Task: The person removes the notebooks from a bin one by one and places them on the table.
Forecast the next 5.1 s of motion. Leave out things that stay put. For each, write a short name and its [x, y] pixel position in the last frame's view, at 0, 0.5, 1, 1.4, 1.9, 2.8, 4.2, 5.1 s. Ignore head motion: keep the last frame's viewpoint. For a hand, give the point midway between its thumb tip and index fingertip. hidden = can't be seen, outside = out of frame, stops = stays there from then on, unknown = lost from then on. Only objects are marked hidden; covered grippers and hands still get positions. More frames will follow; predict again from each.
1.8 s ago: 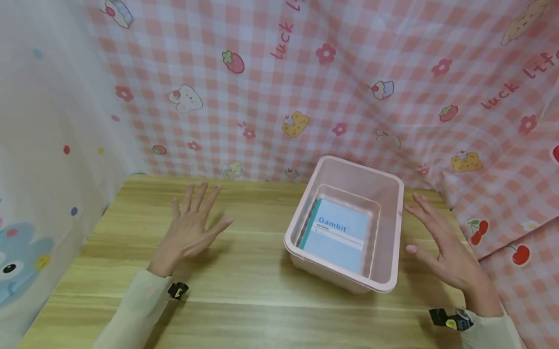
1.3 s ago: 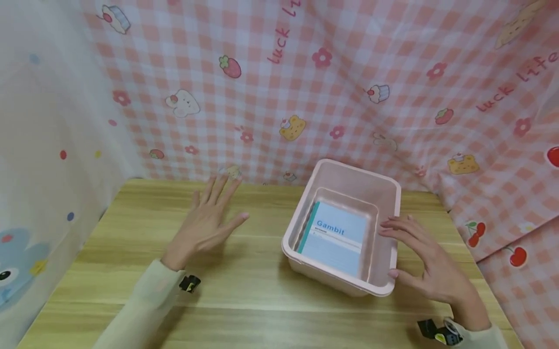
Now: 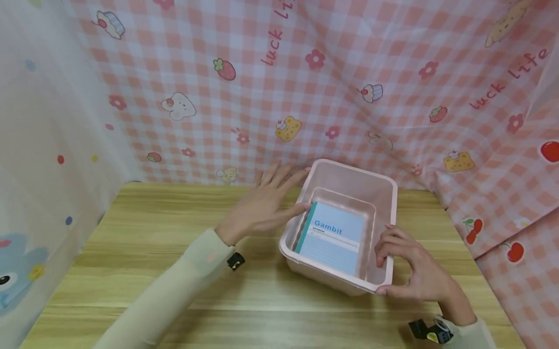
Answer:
left hand: [306, 186] [332, 184] [355, 183] [372, 186] [376, 191] [368, 205] [361, 215] [358, 219]

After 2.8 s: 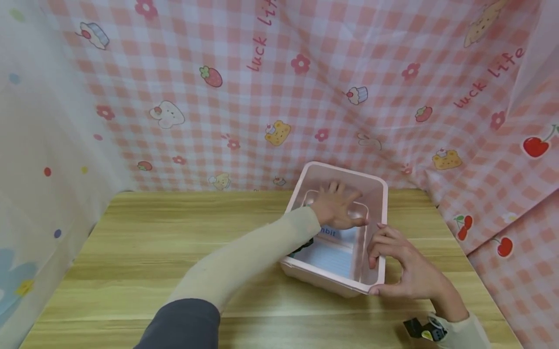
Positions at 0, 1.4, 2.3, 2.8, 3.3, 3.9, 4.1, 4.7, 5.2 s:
light blue Gambit notebook: [325, 242] [325, 242] [329, 236] [329, 232] [332, 222] [334, 206] [330, 199] [299, 176] [252, 184]
left hand: [360, 205] [354, 216] [351, 220] [353, 205] [359, 191] [363, 174] [360, 165] [327, 140] [274, 149]

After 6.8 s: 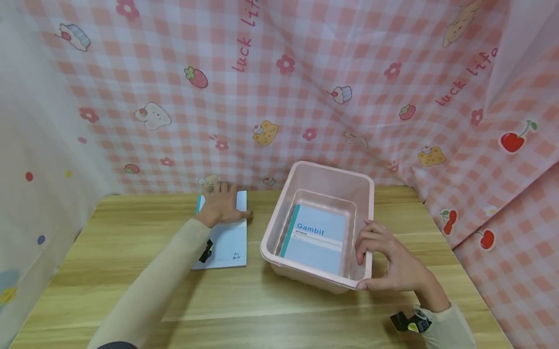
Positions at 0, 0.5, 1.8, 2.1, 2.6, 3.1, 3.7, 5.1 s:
left hand: [245, 197] [247, 202] [277, 182] [290, 178] [314, 172] [341, 176] [349, 190] [341, 212]

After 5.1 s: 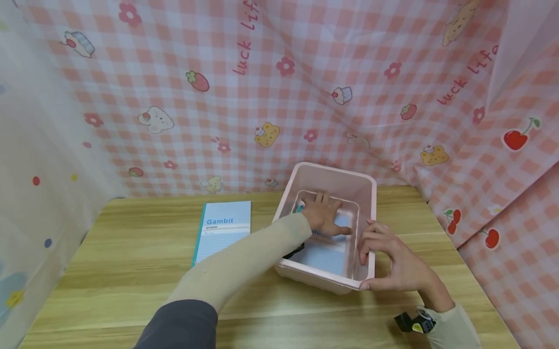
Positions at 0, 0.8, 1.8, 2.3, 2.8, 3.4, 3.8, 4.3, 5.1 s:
light blue Gambit notebook: [317, 240] [317, 240] [320, 237] [321, 234] [322, 230] [326, 220] [322, 213] [325, 202] [305, 175]
left hand: [343, 213] [342, 216] [340, 214] [341, 216] [344, 209] [348, 192] [344, 184] [348, 173] [327, 138]

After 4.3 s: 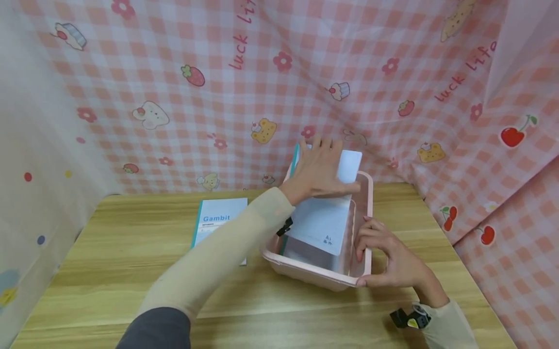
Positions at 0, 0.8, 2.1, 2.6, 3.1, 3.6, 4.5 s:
light blue Gambit notebook: [321, 199] [302, 171] [209, 194] [177, 212] [160, 223] [158, 229] [162, 234]
left hand: [345, 170] [324, 134] [230, 158] [200, 177] [187, 187] [187, 195] [195, 202]

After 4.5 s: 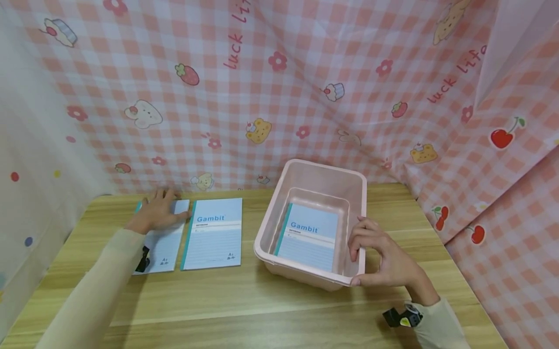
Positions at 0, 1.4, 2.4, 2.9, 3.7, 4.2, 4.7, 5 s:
left hand: [189, 202] [231, 191] [278, 180] [301, 174] [341, 174] [347, 185] [343, 193] [343, 197]

